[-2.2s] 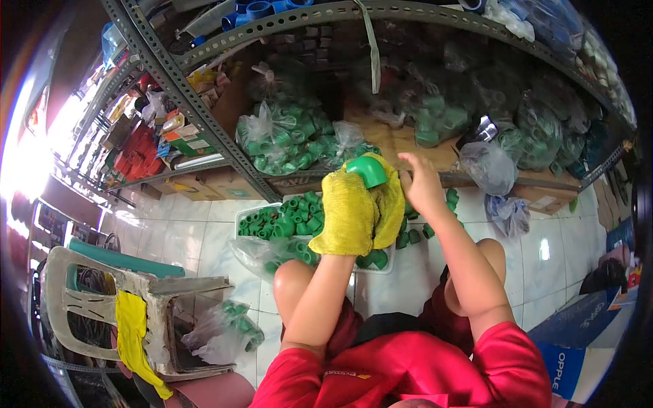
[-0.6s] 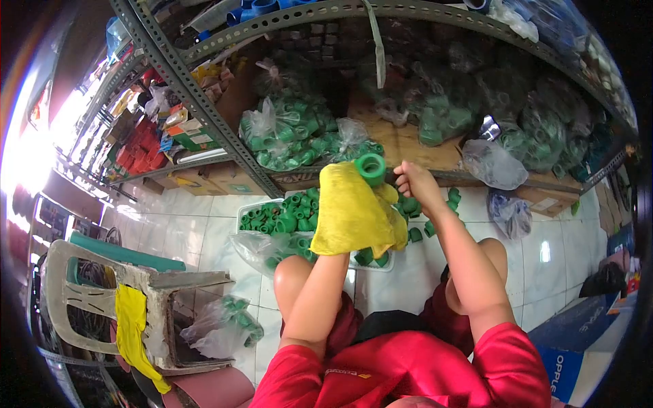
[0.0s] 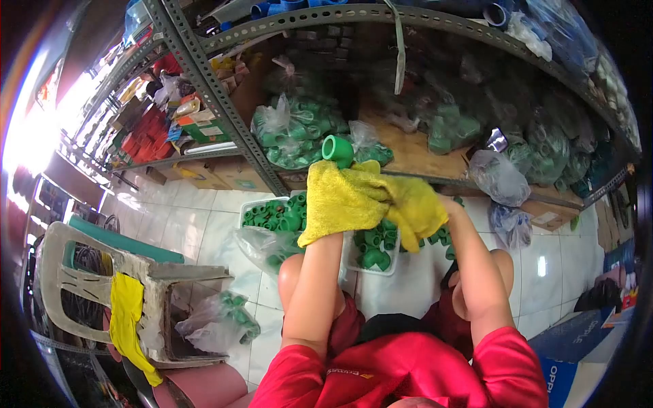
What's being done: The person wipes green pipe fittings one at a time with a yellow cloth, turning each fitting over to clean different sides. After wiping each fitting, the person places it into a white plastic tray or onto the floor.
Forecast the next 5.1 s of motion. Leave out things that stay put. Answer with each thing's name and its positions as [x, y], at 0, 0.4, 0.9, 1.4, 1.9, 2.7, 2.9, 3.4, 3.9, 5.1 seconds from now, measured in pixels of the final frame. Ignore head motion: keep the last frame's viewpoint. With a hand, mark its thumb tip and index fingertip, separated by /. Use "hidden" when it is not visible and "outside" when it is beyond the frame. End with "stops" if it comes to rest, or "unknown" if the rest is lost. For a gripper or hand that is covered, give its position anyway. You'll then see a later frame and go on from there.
yellow wiping cloth: [369, 200] [362, 195] [321, 203] [357, 196] [383, 197] [383, 204] [395, 206] [400, 185] [391, 198] [369, 205]
green elbow pipe fitting: [338, 151] [341, 155] [325, 152] [342, 153] [361, 164] [385, 179] [402, 178] [404, 165] [399, 171] [388, 190]
left hand: [360, 181]/[353, 172] [366, 189]/[349, 181] [338, 187]/[328, 188] [361, 183]/[349, 180] [386, 193]/[381, 182] [373, 187]/[371, 172] [406, 218]/[397, 186] [396, 205]/[385, 180] [388, 195]/[384, 173] [375, 195]/[372, 187]
right hand: [403, 204]/[392, 208] [409, 176]/[392, 181] [369, 235]/[368, 237] [400, 192]/[392, 190] [392, 198]/[394, 172] [393, 187]/[381, 179] [414, 175]/[394, 169] [416, 177]/[416, 152] [423, 165]/[407, 157] [400, 202]/[401, 181]

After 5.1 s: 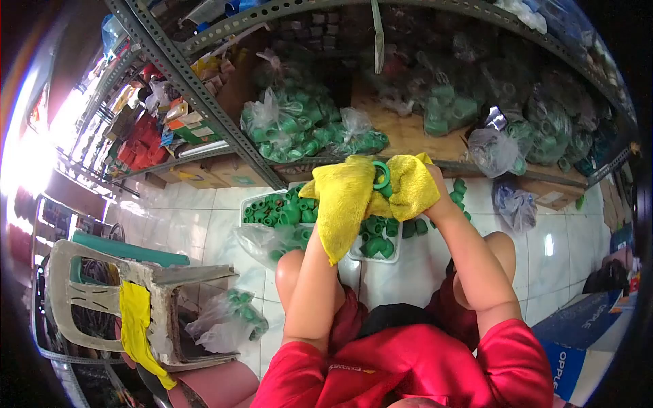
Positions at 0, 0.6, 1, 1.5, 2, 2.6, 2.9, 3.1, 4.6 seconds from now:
yellow wiping cloth: [362, 196] [376, 209] [383, 206] [371, 204] [373, 199] [383, 201] [389, 211] [392, 191] [399, 221]
green elbow pipe fitting: [381, 178] [392, 185] [401, 178] [391, 193] [389, 180] [389, 176] [391, 177] [417, 151] [381, 172]
left hand: [368, 185]/[364, 177] [375, 190]/[381, 179] [389, 190]/[387, 176] [378, 195]/[375, 174] [389, 194]/[391, 185] [375, 184]/[373, 167] [389, 198]/[394, 191] [371, 210]/[374, 192] [371, 166]/[369, 155]
right hand: [394, 191]/[394, 168] [391, 197]/[394, 175] [393, 183]/[381, 179] [382, 197]/[377, 190] [395, 195]/[402, 175] [400, 189]/[399, 168] [399, 196]/[403, 163] [423, 175]/[429, 138] [383, 193]/[385, 180]

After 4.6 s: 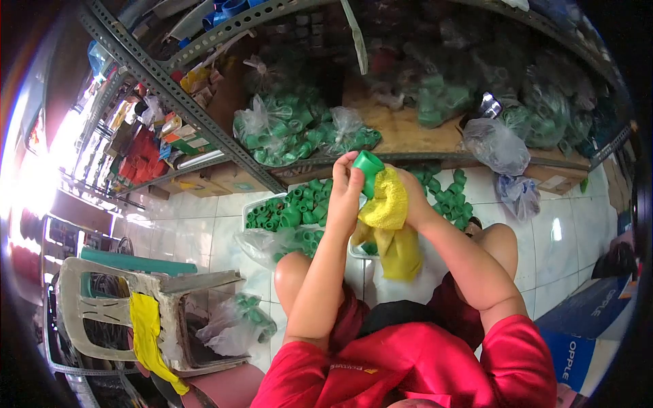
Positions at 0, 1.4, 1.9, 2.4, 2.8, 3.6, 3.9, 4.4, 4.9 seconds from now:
yellow wiping cloth: [390, 219] [375, 229] [380, 225] [377, 209] [382, 221] [412, 165] [408, 178] [406, 185] [403, 191]
green elbow pipe fitting: [367, 170] [357, 193] [372, 195] [361, 198] [369, 189] [342, 150] [376, 163] [382, 167] [377, 170]
left hand: [356, 166]/[355, 155] [331, 162]/[350, 162] [369, 172]/[376, 152] [351, 165]/[355, 158] [360, 175]/[368, 150] [322, 157]/[348, 157] [355, 163]/[372, 166] [380, 181]/[371, 171] [352, 167]/[368, 171]
right hand: [371, 192]/[373, 179] [366, 209]/[368, 194] [369, 204]/[363, 204] [367, 211]/[374, 197] [377, 184]/[368, 183] [425, 141]/[414, 132] [400, 162]/[393, 143] [386, 176]/[377, 154] [394, 182]/[383, 149]

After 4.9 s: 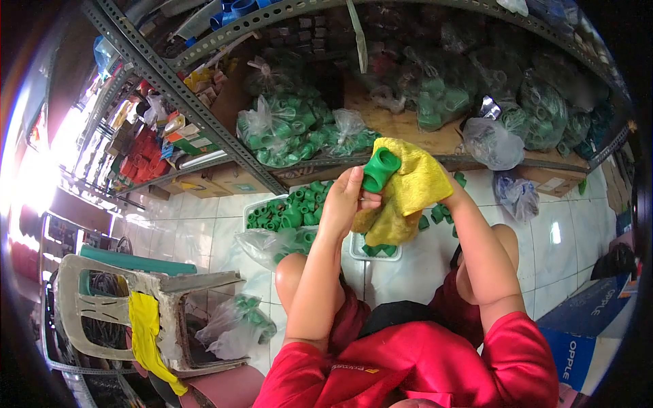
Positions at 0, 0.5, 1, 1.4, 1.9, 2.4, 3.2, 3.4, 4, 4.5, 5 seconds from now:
yellow wiping cloth: [406, 190] [397, 186] [407, 207] [400, 186] [398, 193] [418, 186] [430, 176] [420, 176] [352, 178] [295, 217] [311, 169]
green elbow pipe fitting: [381, 169] [379, 167] [395, 178] [369, 165] [374, 170] [381, 180] hidden hidden hidden hidden hidden
green elbow pipe fitting: hidden hidden hidden hidden hidden hidden hidden hidden hidden [463, 223] [461, 204]
left hand: [357, 166]/[371, 170] [372, 174]/[370, 190] [391, 205]/[374, 154] [369, 174]/[355, 156] [379, 179]/[364, 154] [378, 179]/[371, 175] [415, 244]/[416, 244] [407, 215]/[407, 212] [298, 165]/[310, 155] [306, 198]/[299, 193] [312, 166]/[306, 157]
right hand: [397, 180]/[387, 149] [392, 154]/[384, 151] [407, 150]/[394, 150] [397, 166]/[387, 157] [386, 179]/[385, 159] [417, 164]/[417, 153] [428, 159]/[431, 147] [422, 174]/[424, 148] [414, 182]/[412, 147] [375, 238]/[375, 238] [456, 208]/[466, 206]

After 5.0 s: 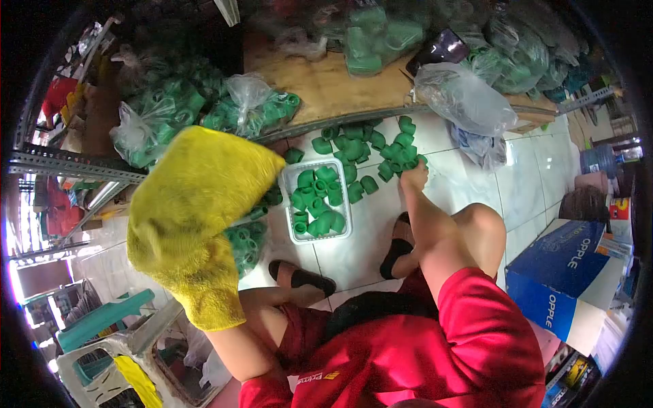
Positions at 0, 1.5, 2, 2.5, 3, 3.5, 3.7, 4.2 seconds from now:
yellow wiping cloth: [196, 214] [268, 259] [280, 239] [272, 240] [282, 249] [289, 243] [294, 225] [298, 213]
green elbow pipe fitting: [416, 162] [272, 312] [242, 306] [192, 363] [220, 350] hidden hidden hidden
left hand: [195, 209]/[184, 196] [269, 227]/[270, 206] [248, 221]/[267, 202] [237, 250]/[257, 217] [253, 242]/[259, 214] [313, 217]/[302, 189] [309, 213]/[293, 185] [323, 213]/[301, 182]
right hand: [409, 165]/[420, 160] [272, 210]/[274, 202] [315, 201]/[307, 193] [315, 167]/[297, 176] [318, 172]/[296, 181] [291, 211]/[283, 183] [304, 181]/[291, 170] [313, 163]/[297, 162]

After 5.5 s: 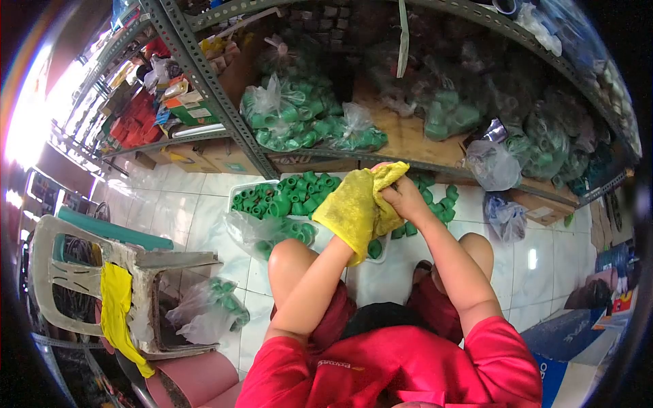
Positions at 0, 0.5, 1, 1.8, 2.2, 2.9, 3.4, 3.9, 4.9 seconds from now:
yellow wiping cloth: [359, 207] [366, 208] [363, 213] [365, 194] [368, 199] [367, 207] [348, 201] [359, 209] [361, 217]
green elbow pipe fitting: hidden hidden [372, 186] [391, 169] [373, 167] [379, 182] [377, 179] [385, 178] [379, 190]
left hand: [394, 202]/[388, 174] [388, 198]/[384, 177] [373, 192]/[372, 180] [374, 204]/[374, 187] [390, 200]/[382, 180] [390, 191]/[389, 175] [376, 194]/[372, 179] [379, 194]/[378, 179] [370, 195]/[369, 187]
right hand: [379, 188]/[374, 170] [380, 191]/[374, 167] [377, 191]/[375, 169] [407, 162]/[396, 146] [384, 185]/[385, 158] [405, 170]/[405, 158] [382, 183]/[380, 171] [399, 178]/[388, 170] [389, 199]/[382, 173]

